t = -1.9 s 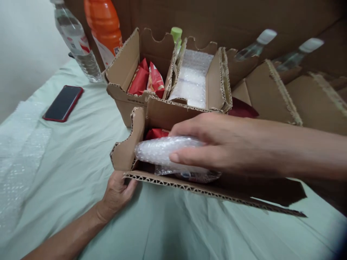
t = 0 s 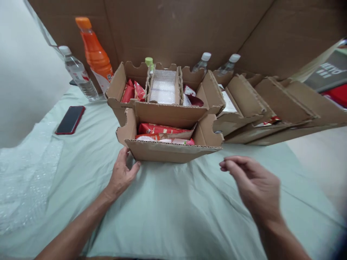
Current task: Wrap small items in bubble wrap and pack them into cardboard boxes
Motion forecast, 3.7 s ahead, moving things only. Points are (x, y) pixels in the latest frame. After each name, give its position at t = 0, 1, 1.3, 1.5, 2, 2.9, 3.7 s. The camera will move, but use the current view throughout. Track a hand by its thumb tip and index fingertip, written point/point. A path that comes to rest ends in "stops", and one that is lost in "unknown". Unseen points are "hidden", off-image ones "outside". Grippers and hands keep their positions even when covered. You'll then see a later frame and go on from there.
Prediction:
open cardboard box with snack packets: (169, 137) (214, 149) (172, 154) (150, 156) (67, 156) (89, 105) (98, 100)
small bubble-wrapped item: (145, 139) (165, 154) (140, 160) (126, 167) hidden hidden hidden
left hand: (138, 161)/(134, 148) (160, 188)/(149, 162) (141, 192)/(132, 171) (127, 193)/(116, 176) (96, 198)/(67, 186) (99, 135)/(82, 123) (91, 112)/(99, 107)
right hand: (225, 159)/(223, 157) (225, 186)/(222, 171) (196, 190)/(196, 169) (173, 181)/(175, 156) (101, 139)/(96, 115) (124, 146)/(118, 140) (124, 145)/(118, 144)

